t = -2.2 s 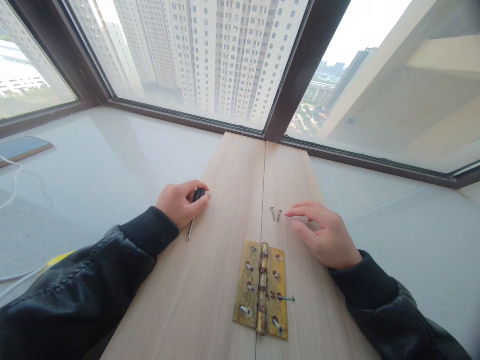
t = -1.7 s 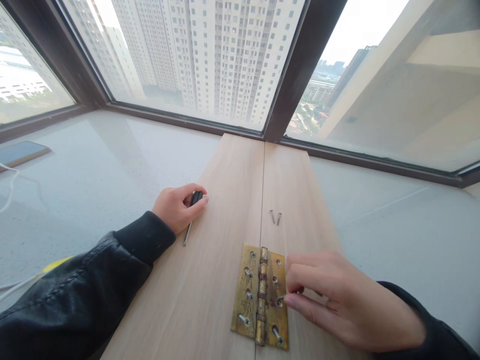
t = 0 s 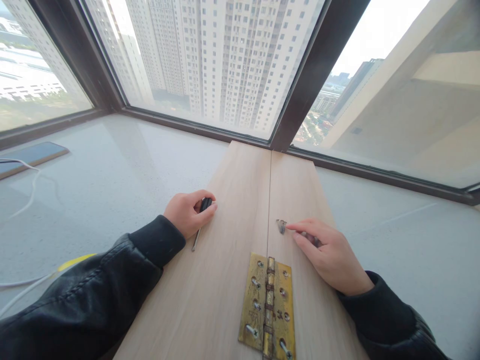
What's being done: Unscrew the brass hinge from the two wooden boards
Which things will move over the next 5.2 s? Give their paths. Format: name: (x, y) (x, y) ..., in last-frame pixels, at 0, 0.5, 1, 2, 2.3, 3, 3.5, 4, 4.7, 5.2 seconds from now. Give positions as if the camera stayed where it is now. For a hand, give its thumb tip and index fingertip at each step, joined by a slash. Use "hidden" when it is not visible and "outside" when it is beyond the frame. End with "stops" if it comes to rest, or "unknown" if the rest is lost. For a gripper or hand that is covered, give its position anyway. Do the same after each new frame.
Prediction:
silver screw: (285, 348) (285, 348) (285, 296) (285, 232) (285, 230) (282, 227) stops
silver screw: (259, 264) (259, 264) (259, 264) (259, 264) (259, 264) (259, 264) (259, 264) (258, 264) (291, 231) (289, 234)
right hand: (295, 232)/(286, 230) (294, 317)/(292, 300) (288, 336)/(296, 358) (291, 239)/(285, 241) (290, 239)/(284, 240) (292, 241)/(285, 238) (266, 270)/(257, 262) (276, 268)/(259, 268) (296, 224)/(297, 224) (295, 228)/(293, 226)

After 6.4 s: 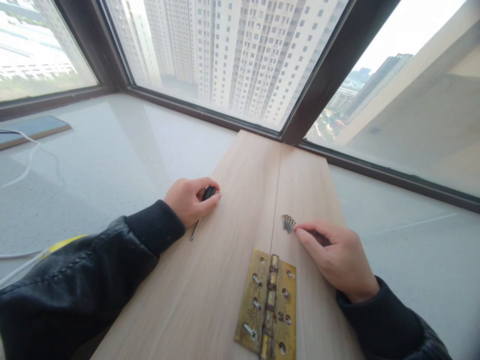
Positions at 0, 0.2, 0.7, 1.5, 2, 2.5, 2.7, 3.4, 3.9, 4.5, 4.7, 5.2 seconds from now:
silver screw: (257, 280) (257, 280) (257, 280) (293, 235) (302, 241) (294, 232) (291, 229) stops
right hand: (300, 230)/(296, 232) (298, 241)/(292, 239) (267, 286)/(260, 282) (301, 224)/(305, 238) (312, 231)/(308, 249) (305, 228)/(295, 240) (305, 228)/(293, 237) (261, 323)/(260, 297) (251, 321)/(264, 312) (258, 314)/(256, 311) (265, 315)/(250, 312) (264, 318)/(252, 317)

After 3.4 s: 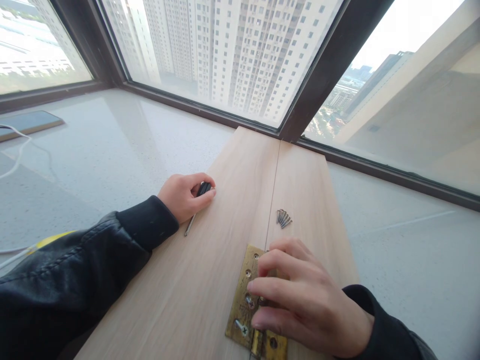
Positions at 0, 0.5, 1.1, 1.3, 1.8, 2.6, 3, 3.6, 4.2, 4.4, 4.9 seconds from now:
silver screw: (249, 300) (248, 301) hidden hidden hidden (284, 229) (288, 232) (292, 229) stops
right hand: (253, 319)/(253, 293) (244, 317)/(258, 308) (251, 310)/(249, 307) (258, 311)/(243, 308) (256, 313)/(245, 313) (294, 226)/(292, 230) (295, 225)/(292, 227) (304, 223)/(300, 223) (309, 229)/(298, 231) (312, 229)/(301, 232) (245, 359)/(236, 323)

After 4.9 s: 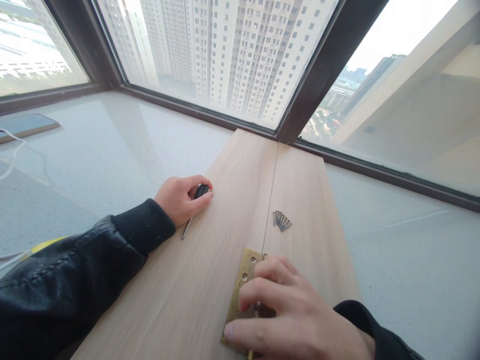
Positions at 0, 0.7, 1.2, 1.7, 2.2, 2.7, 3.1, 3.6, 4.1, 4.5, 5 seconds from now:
silver screw: hidden hidden (263, 268) (289, 234) (287, 235) (287, 233) stops
right hand: outside/(232, 327) outside/(225, 345) (278, 266)/(269, 261) (295, 228)/(291, 230) (298, 233)/(300, 230) (295, 232)/(298, 230) (297, 230)/(295, 228) (296, 231)/(293, 230) (288, 235)/(290, 226) (286, 232)/(290, 226) (284, 233)/(294, 233)

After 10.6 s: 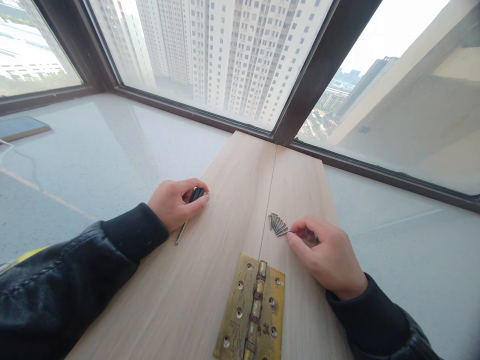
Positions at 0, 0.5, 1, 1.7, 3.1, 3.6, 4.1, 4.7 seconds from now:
right hand: (291, 233)/(293, 237) (293, 233)/(293, 236) (290, 233)/(292, 228) (274, 228)/(270, 215) stops

